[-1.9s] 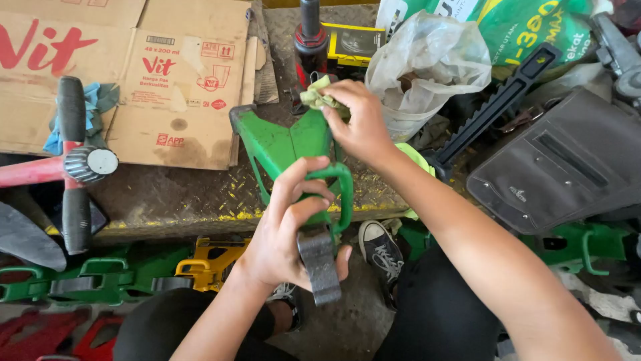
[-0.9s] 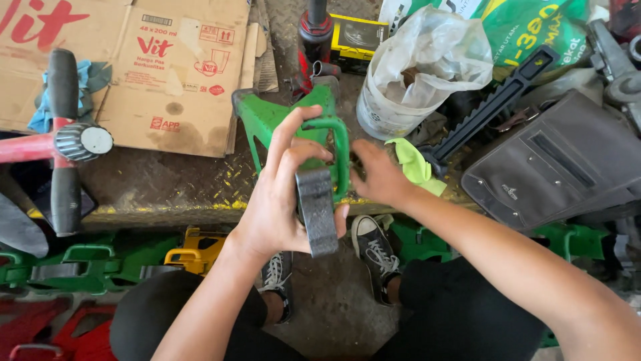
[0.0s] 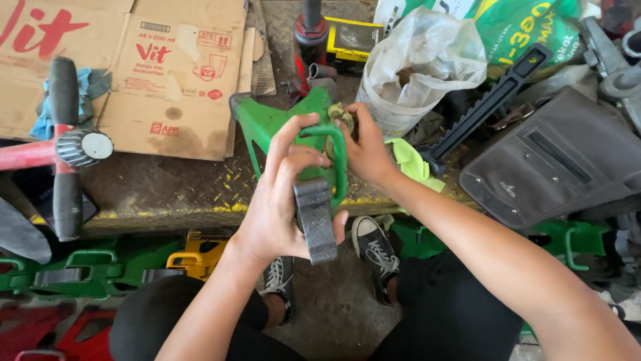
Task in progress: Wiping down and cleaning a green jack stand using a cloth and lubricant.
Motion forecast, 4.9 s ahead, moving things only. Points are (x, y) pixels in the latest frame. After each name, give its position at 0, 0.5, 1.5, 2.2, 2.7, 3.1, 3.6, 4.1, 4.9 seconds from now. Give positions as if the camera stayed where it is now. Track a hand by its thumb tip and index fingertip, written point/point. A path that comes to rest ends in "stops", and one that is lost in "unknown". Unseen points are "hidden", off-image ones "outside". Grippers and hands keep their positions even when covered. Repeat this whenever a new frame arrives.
green jack stand: (295, 140) (289, 149) (294, 156) (294, 162) (288, 158) (284, 155) (282, 155) (283, 164) (286, 160)
crumpled light green wiping cloth: (339, 120) (344, 186) (321, 153) (328, 119) (330, 139) (336, 131) (322, 129) (319, 129) (334, 142)
left hand: (346, 216)/(322, 159) (335, 204)/(310, 151) (342, 211)/(300, 137) (342, 208)/(301, 125) (339, 212)/(290, 129) (336, 207)/(296, 128) (340, 212)/(293, 126) (338, 218)/(288, 132) (338, 214)/(295, 128)
right hand: (336, 124)/(343, 116) (328, 198)/(326, 162) (345, 105)/(310, 117) (325, 150)/(327, 104) (320, 162)/(316, 131) (327, 128)/(317, 121) (321, 136)/(316, 115) (313, 137)/(318, 116) (335, 163)/(347, 118)

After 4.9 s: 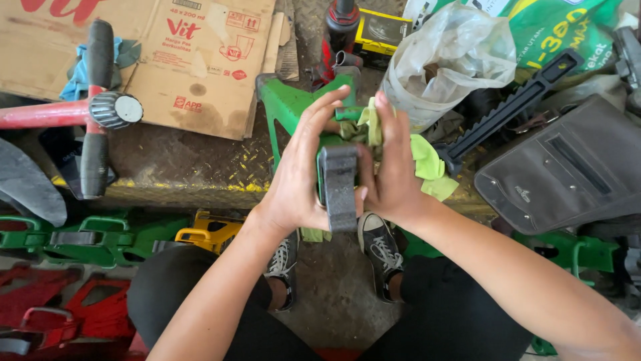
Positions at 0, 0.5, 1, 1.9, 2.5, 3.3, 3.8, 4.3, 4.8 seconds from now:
green jack stand: (320, 135) (321, 126) (326, 127) (325, 130) (326, 133) (331, 139) (323, 140) (316, 148) (313, 156)
crumpled light green wiping cloth: (367, 124) (362, 159) (373, 138) (365, 165) (359, 161) (341, 130) (328, 107) (331, 101) (263, 104)
left hand: (364, 195)/(336, 103) (360, 176)/(328, 90) (372, 190)/(342, 93) (369, 196)/(354, 120) (373, 203)/(357, 125) (375, 185)/(353, 112) (366, 202)/(352, 140) (370, 235)/(359, 180) (360, 248)/(361, 172)
right hand: (363, 146)/(384, 100) (363, 176)/(359, 144) (396, 116)/(365, 109) (364, 158)/(353, 146) (358, 157)/(349, 147) (365, 101)/(327, 104) (347, 120)/(320, 116) (345, 109)/(320, 110) (269, 125)/(268, 134)

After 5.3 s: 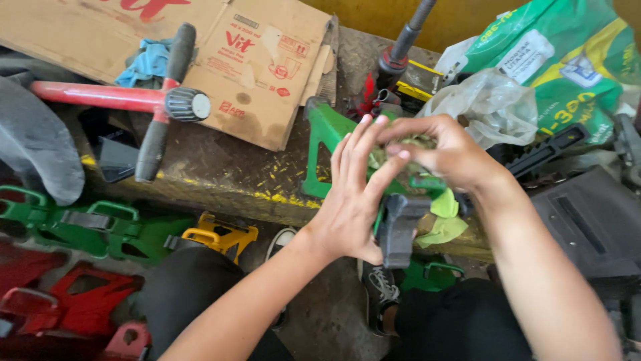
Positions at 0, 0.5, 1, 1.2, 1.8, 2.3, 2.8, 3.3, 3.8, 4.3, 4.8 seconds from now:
green jack stand: (361, 168) (371, 167) (371, 162) (372, 162) (371, 164) (370, 165) (372, 164) (367, 160) (365, 157) (374, 151) (369, 154)
crumpled light green wiping cloth: (396, 155) (395, 130) (383, 122) (383, 120) (388, 120) (398, 125) (383, 132) (365, 152) (367, 153) (364, 180) (355, 186)
left hand: (404, 262)/(404, 152) (411, 214)/(395, 133) (409, 193)/(369, 126) (407, 193)/(370, 128) (409, 197)/(380, 132) (408, 198)/(391, 142) (408, 217)/(383, 145) (358, 163)/(350, 144) (357, 168)/(357, 143) (367, 206)/(365, 195) (360, 184)/(353, 182)
right hand: (392, 154)/(379, 139) (414, 120)/(385, 111) (422, 115)/(398, 105) (424, 116)/(412, 99) (406, 101)/(414, 96) (429, 106)/(407, 93) (398, 166)/(390, 126) (389, 167)/(380, 128) (390, 167)/(378, 136) (395, 172)/(384, 138) (394, 173)/(382, 141)

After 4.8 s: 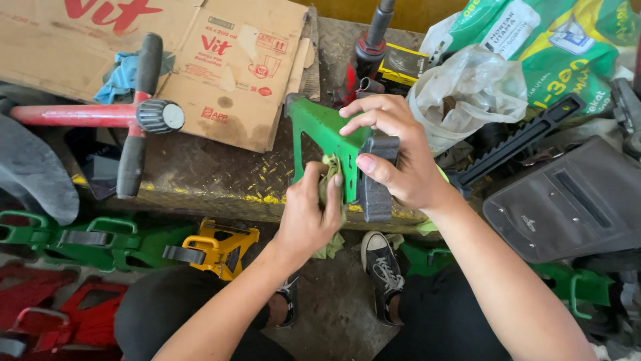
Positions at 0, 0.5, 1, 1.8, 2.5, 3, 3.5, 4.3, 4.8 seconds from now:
green jack stand: (335, 148) (337, 147) (339, 149) (341, 149) (348, 144) (350, 150) (343, 155) (344, 154) (356, 153)
crumpled light green wiping cloth: (332, 180) (335, 193) (337, 194) (310, 123) (301, 103) (290, 106) (291, 177) (314, 181) (336, 187)
left hand: (337, 178)/(330, 176) (327, 204)/(322, 177) (335, 189)/(330, 190) (304, 118)/(300, 110) (291, 110)/(294, 94) (288, 124)/(289, 106) (297, 200)/(289, 176) (321, 193)/(304, 170) (358, 192)/(341, 157)
right hand: (360, 165)/(349, 133) (355, 166)/(346, 135) (358, 158)/(346, 133) (355, 152)/(349, 140) (356, 175)/(355, 164) (358, 203)/(355, 183) (360, 195)/(351, 182) (366, 169)/(350, 164) (364, 174)/(353, 161)

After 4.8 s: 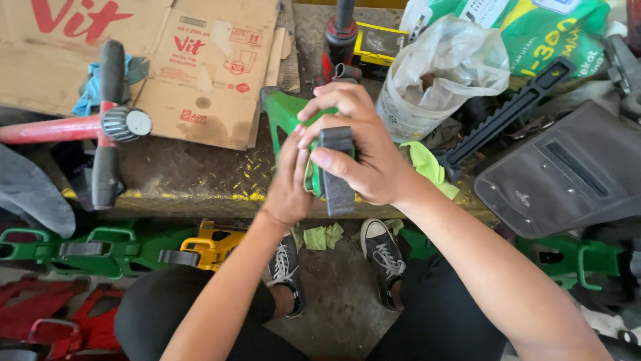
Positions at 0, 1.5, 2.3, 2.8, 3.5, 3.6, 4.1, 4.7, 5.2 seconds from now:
green jack stand: (309, 138) (319, 122) (331, 117) (323, 114) (312, 135) (313, 138) (305, 142) stops
crumpled light green wiping cloth: (307, 175) (386, 118) (364, 159) (367, 149) (363, 132) (371, 128) (340, 72) (311, 126) (337, 73)
left hand: (334, 178)/(306, 144) (364, 119)/(371, 105) (361, 117)/(377, 101) (358, 123)/(376, 103) (367, 216)/(386, 183) (372, 229)/(387, 200) (374, 254)/(391, 222) (372, 251)/(385, 222) (364, 265)/(356, 253)
right hand: (316, 159)/(309, 146) (397, 106)/(400, 89) (340, 170)/(356, 148) (359, 172)/(367, 157) (367, 120)/(361, 117) (374, 118)/(364, 119) (354, 65)/(345, 78) (341, 157)/(316, 137) (357, 78)/(345, 66)

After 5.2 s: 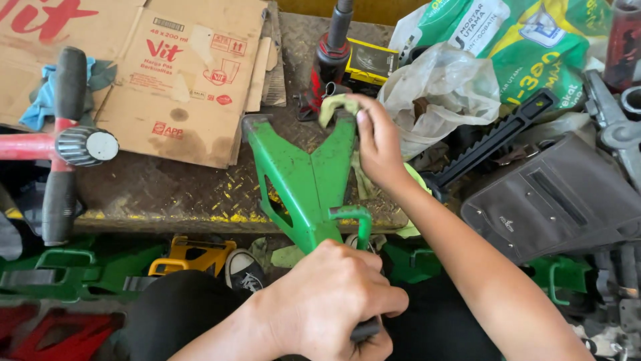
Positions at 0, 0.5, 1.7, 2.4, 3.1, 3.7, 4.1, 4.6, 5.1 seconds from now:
green jack stand: (309, 191) (315, 190) (296, 195) (291, 197) (322, 193) (319, 196) (297, 206) (262, 189) (299, 221)
crumpled light green wiping cloth: (338, 106) (378, 139) (265, 115) (268, 93) (377, 171) (391, 167) (401, 164) (353, 203) (312, 162)
left hand: (375, 333)/(366, 320) (370, 319)/(371, 308) (375, 336)/(368, 317) (374, 332)/(365, 316) (372, 295)/(379, 283) (380, 332)/(380, 315) (377, 338)/(383, 312) (367, 226)/(331, 175) (301, 180)/(301, 161)
right hand: (358, 113)/(346, 99) (383, 123)/(365, 135) (281, 107)/(267, 97) (257, 112)/(275, 113) (378, 176)/(376, 159) (364, 197)/(351, 198) (412, 167)/(414, 152) (366, 226)/(362, 197) (306, 224)/(323, 172)

